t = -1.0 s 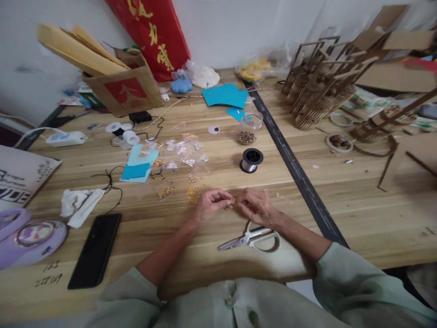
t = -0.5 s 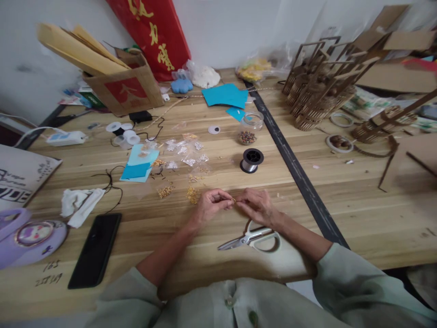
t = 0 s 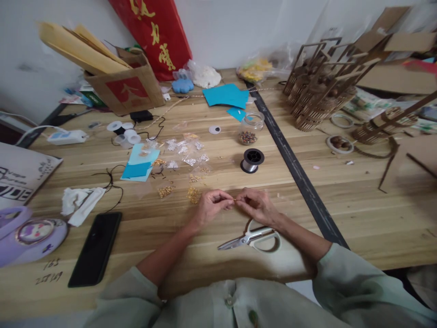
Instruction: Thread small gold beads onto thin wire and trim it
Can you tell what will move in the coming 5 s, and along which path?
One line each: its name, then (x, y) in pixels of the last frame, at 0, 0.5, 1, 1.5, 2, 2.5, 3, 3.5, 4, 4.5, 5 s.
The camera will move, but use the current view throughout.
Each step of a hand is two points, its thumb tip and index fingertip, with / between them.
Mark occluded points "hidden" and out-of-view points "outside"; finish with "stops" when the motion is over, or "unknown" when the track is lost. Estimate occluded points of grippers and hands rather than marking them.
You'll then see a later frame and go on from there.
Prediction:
thin wire with small gold beads: (234, 200) (234, 196) (234, 199) (230, 195) (227, 193) (227, 202) stops
left hand: (237, 202)/(233, 202) (232, 197)/(233, 197) (236, 201)/(233, 201) (231, 195)/(229, 198) (230, 192)/(227, 194) (228, 203)/(226, 203) (228, 205)/(226, 207) (227, 202)/(226, 206) (228, 203)/(227, 207) (231, 209)/(231, 200) (231, 208)/(231, 204)
right hand: (237, 203)/(236, 205) (238, 199)/(239, 202) (237, 201)/(237, 203) (236, 200)/(234, 197) (230, 197)/(230, 197) (232, 206)/(226, 205) (233, 214)/(224, 211) (231, 210)/(226, 208) (228, 207)/(227, 207) (230, 201)/(234, 206) (231, 204)/(232, 206)

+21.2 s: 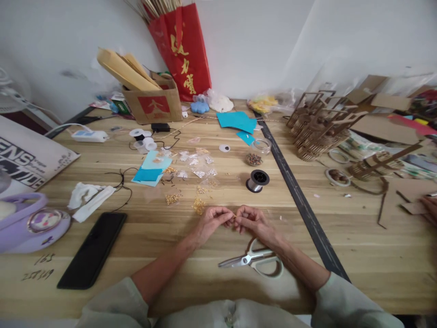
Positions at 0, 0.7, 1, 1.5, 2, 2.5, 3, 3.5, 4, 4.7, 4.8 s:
right hand: (236, 219)/(237, 222) (236, 222)/(237, 224) (235, 221)/(236, 223) (238, 224)/(233, 224) (239, 221)/(233, 222) (238, 220)/(234, 220) (239, 221)/(236, 223) (240, 225)/(234, 225) (246, 221)/(245, 223) (244, 213)/(240, 209) (244, 212)/(241, 208)

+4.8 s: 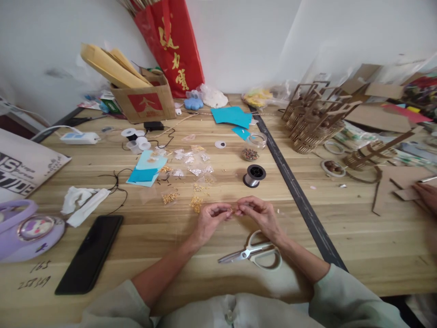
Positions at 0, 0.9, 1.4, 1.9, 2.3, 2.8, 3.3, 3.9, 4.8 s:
left hand: (234, 213)/(232, 209) (233, 214)/(231, 208) (234, 214)/(231, 209) (234, 213)/(230, 209) (235, 214)/(230, 209) (235, 214)/(230, 209) (236, 217)/(232, 209) (232, 220)/(233, 207) (231, 223)/(235, 206)
right hand: (241, 208)/(238, 204) (237, 212)/(234, 211) (237, 212)/(234, 213) (236, 212)/(236, 214) (235, 213)/(236, 215) (235, 213)/(236, 215) (235, 214)/(235, 215) (235, 217)/(229, 216) (235, 219)/(233, 220)

